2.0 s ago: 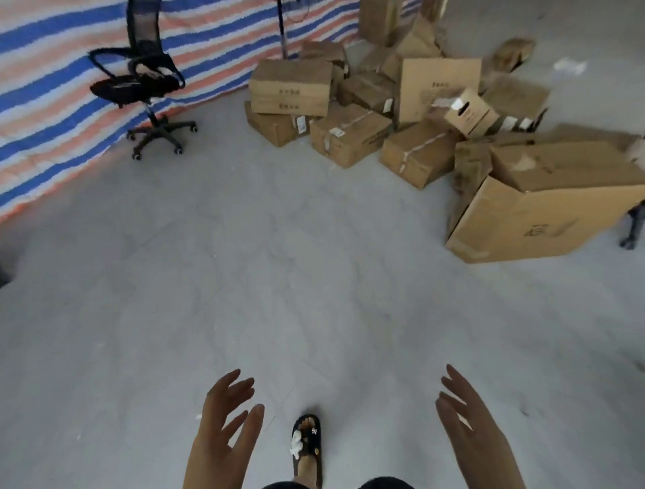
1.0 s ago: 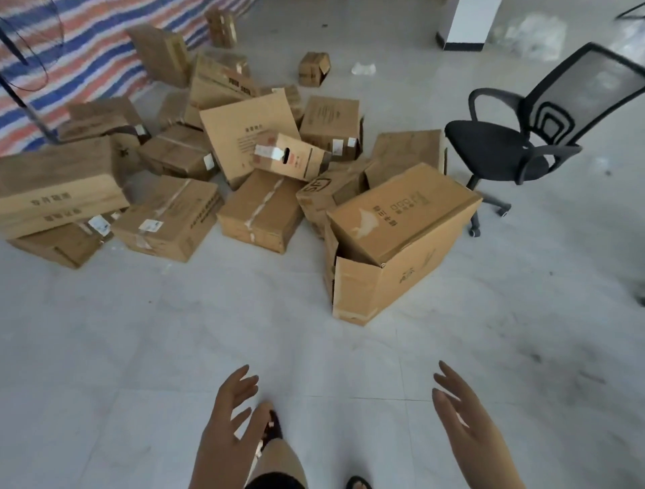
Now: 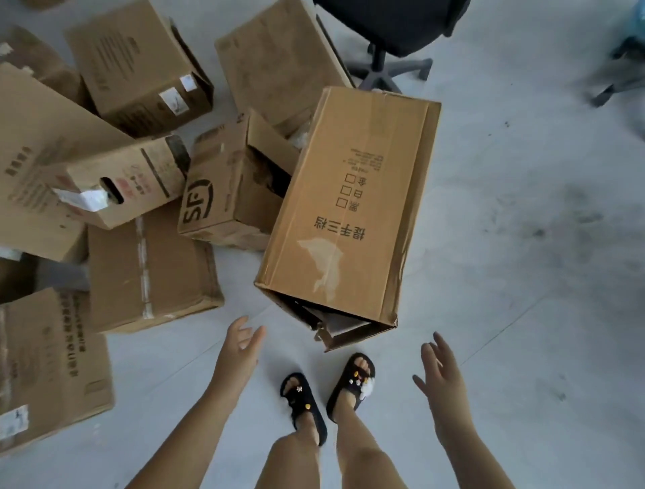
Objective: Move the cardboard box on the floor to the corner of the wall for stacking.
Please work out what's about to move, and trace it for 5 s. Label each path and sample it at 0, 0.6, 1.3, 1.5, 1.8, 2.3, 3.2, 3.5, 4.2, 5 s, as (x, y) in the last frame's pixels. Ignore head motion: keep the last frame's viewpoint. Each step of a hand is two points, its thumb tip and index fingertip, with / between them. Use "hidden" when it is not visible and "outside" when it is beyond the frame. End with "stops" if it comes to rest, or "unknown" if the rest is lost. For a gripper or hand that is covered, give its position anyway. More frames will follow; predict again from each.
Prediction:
large long cardboard box with black Chinese print: (351, 207) (344, 218) (341, 191) (323, 186) (277, 160) (245, 175) hidden hidden hidden hidden
left hand: (260, 325)/(249, 312) (266, 264)/(266, 263) (235, 272)/(231, 276) (174, 291)/(176, 284) (89, 382)/(95, 368) outside unknown
right hand: (423, 345)/(431, 329) (377, 291)/(382, 288) (406, 289)/(398, 280) (421, 304)/(407, 284) (451, 276)/(424, 253) (571, 339)/(516, 288) unknown

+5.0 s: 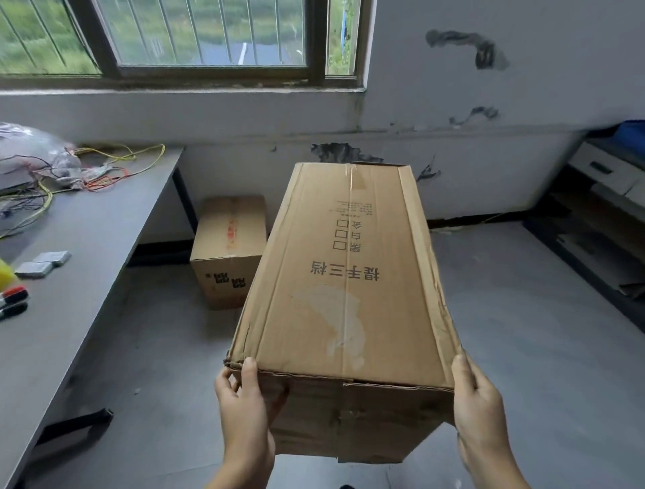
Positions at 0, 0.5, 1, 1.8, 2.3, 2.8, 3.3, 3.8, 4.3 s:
large long cardboard box with black Chinese print: (345, 302) (342, 227) (354, 199) (347, 199) (332, 197) (331, 205) (321, 207) stops
left hand: (246, 356)/(246, 355) (284, 236)/(283, 239) (304, 188)/(301, 191) (298, 181)/(296, 185) (282, 201)/(276, 195) (280, 204)/(276, 208) (273, 207)/(265, 209) (272, 202)/(261, 203) (296, 165)/(297, 157)
right hand: (461, 353)/(454, 344) (416, 224)/(414, 226) (398, 189)/(400, 195) (349, 207)/(354, 211) (297, 203)/(310, 207) (374, 203)/(384, 202) (375, 200)/(379, 206) (371, 201)/(383, 202) (349, 164)/(349, 159)

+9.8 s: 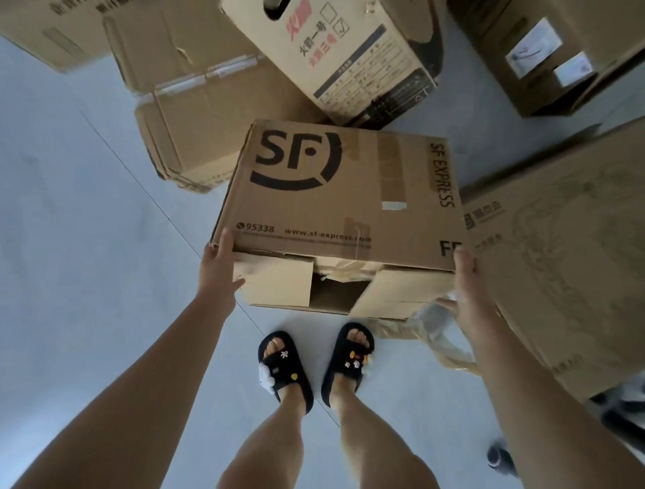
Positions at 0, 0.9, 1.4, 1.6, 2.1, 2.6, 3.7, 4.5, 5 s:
SF Express cardboard box: (338, 212) (139, 286) hidden hidden hidden hidden hidden hidden hidden

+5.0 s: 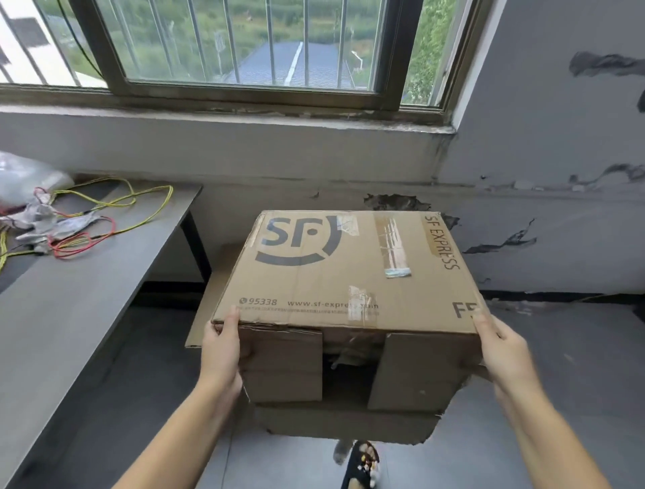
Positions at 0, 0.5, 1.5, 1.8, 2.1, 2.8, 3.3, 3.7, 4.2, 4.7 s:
SF Express cardboard box: (348, 308) (366, 206) (358, 201) (358, 207) (358, 207) (358, 207) (358, 207) hidden hidden hidden
left hand: (234, 304)/(238, 310) (295, 209)/(293, 214) (300, 214)/(293, 216) (317, 196)/(305, 184) (361, 205)/(356, 186) (370, 252)/(387, 237) (440, 458)/(481, 466) unknown
right hand: (476, 309)/(467, 303) (443, 204)/(439, 207) (419, 214)/(419, 215) (416, 203)/(422, 190) (415, 215)/(416, 200) (416, 304)/(449, 304) outside unknown

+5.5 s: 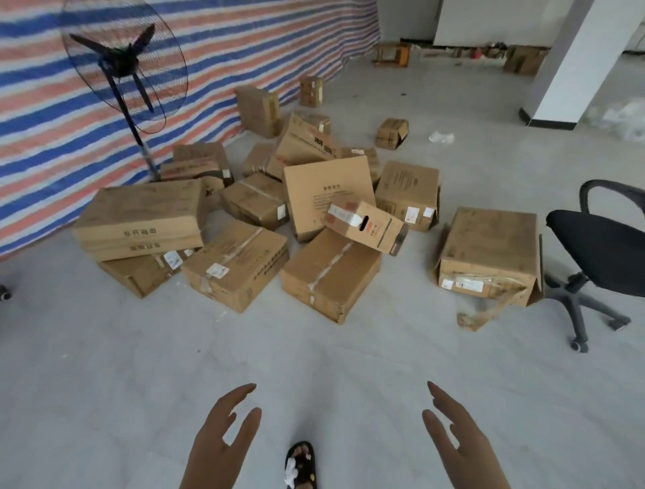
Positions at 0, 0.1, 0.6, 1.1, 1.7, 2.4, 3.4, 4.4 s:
plain brown cardboard box with taped seam: (331, 274) (331, 274) (331, 274) (331, 274) (334, 269) (328, 247) (316, 177) (198, 277)
left hand: (259, 411)/(261, 390) (265, 328)/(263, 312) (302, 212)/(304, 198) (298, 219)/(300, 218) (290, 263)/(288, 267) (293, 222)/(291, 226) (260, 160)/(259, 167) (135, 343)/(148, 346)
right hand: (417, 414)/(427, 383) (393, 335)/(406, 312) (378, 219)/(380, 211) (354, 236)/(356, 237) (344, 294)/(346, 301) (365, 243)/(363, 246) (368, 148)/(365, 149) (255, 205)/(253, 208)

